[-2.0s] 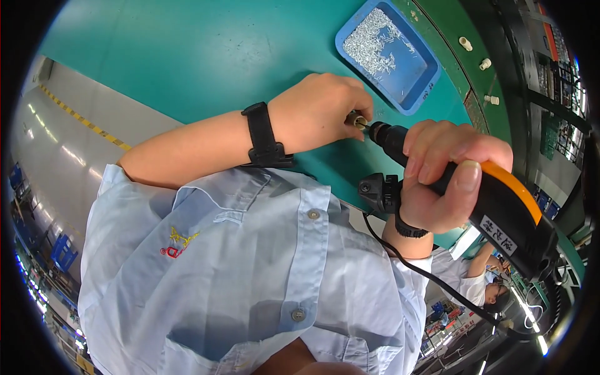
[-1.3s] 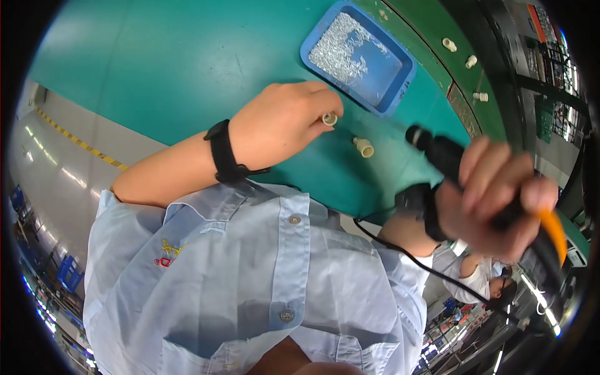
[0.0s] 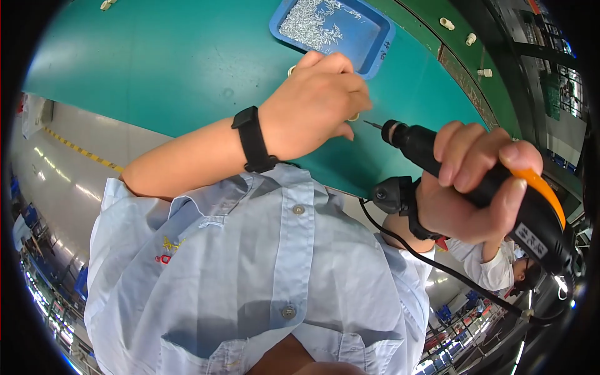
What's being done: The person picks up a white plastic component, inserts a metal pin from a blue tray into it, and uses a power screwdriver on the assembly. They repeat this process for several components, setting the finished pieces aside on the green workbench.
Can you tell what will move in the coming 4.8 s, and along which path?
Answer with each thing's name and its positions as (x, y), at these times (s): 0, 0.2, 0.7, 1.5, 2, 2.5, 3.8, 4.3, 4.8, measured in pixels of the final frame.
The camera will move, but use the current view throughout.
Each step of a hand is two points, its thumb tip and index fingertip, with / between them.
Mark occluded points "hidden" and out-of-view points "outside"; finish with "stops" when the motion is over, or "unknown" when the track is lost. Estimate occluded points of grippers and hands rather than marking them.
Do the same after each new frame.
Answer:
black and orange power screwdriver: (483, 183) (470, 162) (465, 147) (495, 62) (502, 126) (498, 189) (463, 165) (455, 174) (450, 160)
white plastic component: (292, 71) (287, 68) (291, 71) (301, 81) hidden hidden (300, 73) stops
left hand: (352, 125)/(360, 108) (345, 120)/(352, 106) (349, 119)/(354, 107) (351, 131)/(363, 111) (362, 87)/(367, 66) (359, 136)/(370, 119) (352, 128)/(353, 117) (352, 128)/(351, 119) (348, 129)/(356, 116)
right hand: (521, 202)/(513, 155) (501, 162)/(489, 118) (473, 125)/(468, 101) (505, 36)/(480, 15) (550, 137)/(534, 89) (546, 229)/(542, 172) (488, 162)/(469, 116) (474, 207)/(466, 137) (459, 160)/(451, 123)

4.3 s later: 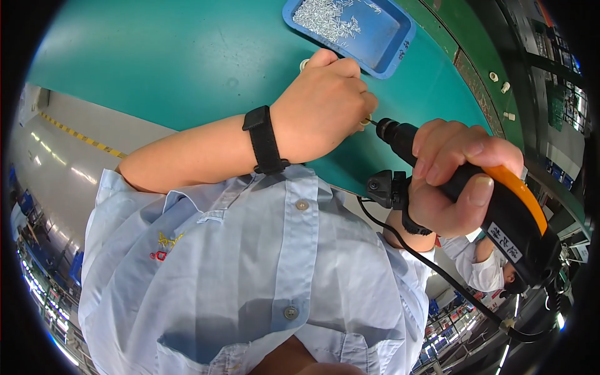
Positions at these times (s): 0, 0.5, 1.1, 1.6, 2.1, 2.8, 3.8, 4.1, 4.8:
black and orange power screwdriver: (471, 186) (465, 171) (484, 212) (470, 244) (451, 275) (420, 290) (528, 91) outside (496, 29)
white plastic component: (305, 65) (306, 64) hidden hidden outside stops
white plastic component: (365, 121) (365, 117) (309, 74) outside outside stops
white plastic component: hidden hidden hidden (463, 165) (463, 165) (463, 165) (266, 87) (306, 80) (306, 80)
left hand: (355, 125)/(355, 115) (350, 125)/(360, 112) (312, 70)/(307, 51) outside outside (444, 150)/(452, 143) (264, 92)/(273, 81) (271, 93)/(280, 77) (284, 86)/(304, 40)
right hand: (488, 222)/(482, 149) (476, 173)/(467, 132) (502, 221)/(496, 194) (473, 242)/(469, 221) (453, 270)/(451, 251) (423, 284)/(425, 271) (555, 79)/(539, 37) outside (512, 8)/outside

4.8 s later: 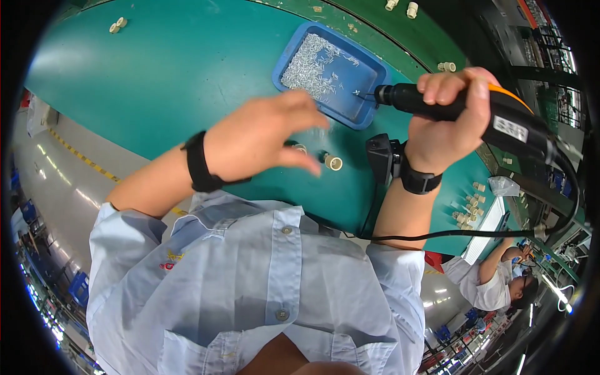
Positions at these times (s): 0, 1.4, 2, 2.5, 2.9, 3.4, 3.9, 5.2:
black and orange power screwdriver: (469, 111) (480, 214) (440, 252) (437, 219) (420, 203) (415, 198) (457, 118) (433, 202)
left hand: (311, 159)/(326, 124) (340, 130)/(340, 132) (324, 171)/(326, 160) (325, 158)/(333, 148) (328, 159)/(330, 150) (332, 163)/(338, 154) (330, 170)/(344, 150) (326, 160)/(338, 148)
right hand: (485, 87)/(468, 70) (536, 264)/(541, 215) (487, 317)/(498, 266) (479, 245)/(470, 191) (435, 212)/(433, 159) (423, 193)/(415, 161) (451, 86)/(439, 73) (466, 212)/(445, 164)

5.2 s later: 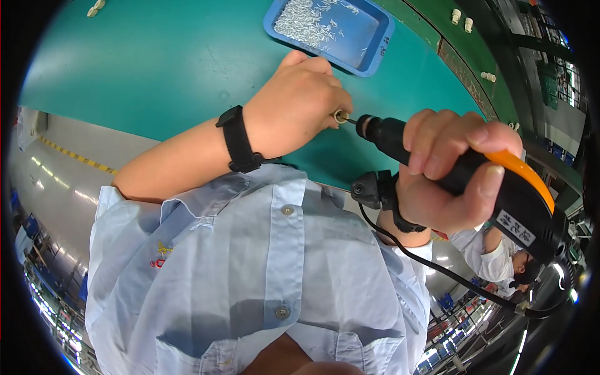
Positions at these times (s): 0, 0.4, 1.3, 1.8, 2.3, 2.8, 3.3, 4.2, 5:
black and orange power screwdriver: (467, 173) (457, 164) (482, 79) (501, 187) (493, 183) (454, 139) (431, 134) (482, 73) (487, 168)
white plastic component: hidden hidden hidden hidden hidden (321, 102) (326, 104) (315, 112) (315, 112)
left hand: (331, 125)/(344, 112) (330, 127)/(342, 114) (342, 132)/(351, 114) (346, 104)/(354, 96) (339, 114)/(342, 105) (322, 116)/(321, 96) (324, 116)/(325, 99) (332, 103)/(335, 72) (335, 114)/(339, 96)
right hand: (501, 186)/(480, 131) (472, 153)/(451, 114) (485, 51)/(464, 31) (548, 255)/(554, 182) (552, 258)/(553, 177) (499, 148)/(463, 85) (443, 116)/(417, 81) (485, 42)/(468, 29) (545, 215)/(533, 132)

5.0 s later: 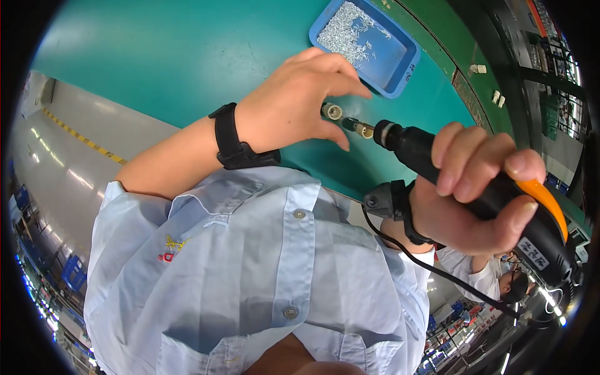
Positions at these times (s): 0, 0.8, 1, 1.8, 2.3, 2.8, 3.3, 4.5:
black and orange power screwdriver: (483, 189) (448, 151) (442, 145) (465, 249) (456, 247) (445, 219) (431, 235) (425, 260)
white plastic component: (365, 130) hidden hidden (459, 25) outside (518, 87) stops
white plastic component: (333, 112) (335, 112) (333, 112) hidden hidden (509, 83) stops
left hand: (349, 126)/(354, 110) (330, 123)/(336, 106) (330, 122)/(335, 105) (425, 47)/(406, 23) outside (464, 185)/(481, 174) (450, 189)/(470, 183) (450, 181)/(457, 176)
right hand: (529, 231)/(523, 164) (454, 134)/(443, 99) (438, 122)/(420, 95) (475, 252)/(474, 230) (448, 216)/(453, 215) (421, 205)/(439, 199) (404, 226)/(432, 214) (403, 245)/(426, 240)

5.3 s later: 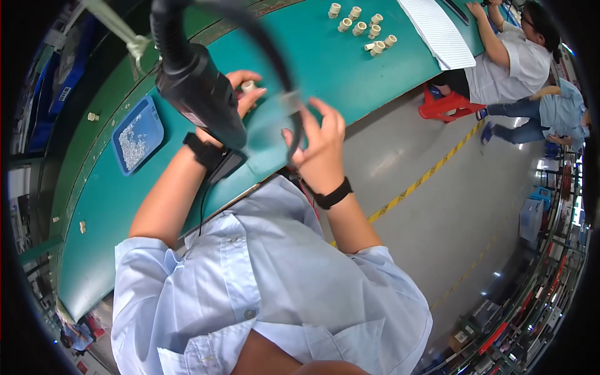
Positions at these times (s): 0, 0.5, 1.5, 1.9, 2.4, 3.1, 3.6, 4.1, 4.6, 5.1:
white plastic component: (248, 87) (216, 109) (179, 156) (177, 160) (172, 160) (165, 163) stops
white plastic component: hidden (336, 134) (201, 139) (201, 139) (201, 139) (202, 146) (219, 164) (201, 165) (206, 166) (210, 167)
small metal piece: hidden hidden (238, 148) (241, 153) (246, 156) (233, 156) (222, 156) (216, 163) (210, 173) (221, 160)
left hand: (259, 91)/(257, 80) (230, 109)/(218, 99) (199, 154)/(192, 145) (202, 159)/(193, 146) (200, 162)/(187, 146) (212, 150)/(208, 143) (224, 167)/(226, 158) (214, 170)/(216, 157) (203, 178)/(214, 167) (221, 172)/(210, 163)
right hand: (290, 132)/(300, 105) (330, 139)/(351, 119) (252, 152)/(240, 132) (247, 151)/(245, 145) (252, 153)/(251, 148) (249, 155)/(245, 150) (236, 156)/(227, 148) (227, 162)/(219, 166) (226, 169)/(210, 173) (237, 153)/(223, 159)

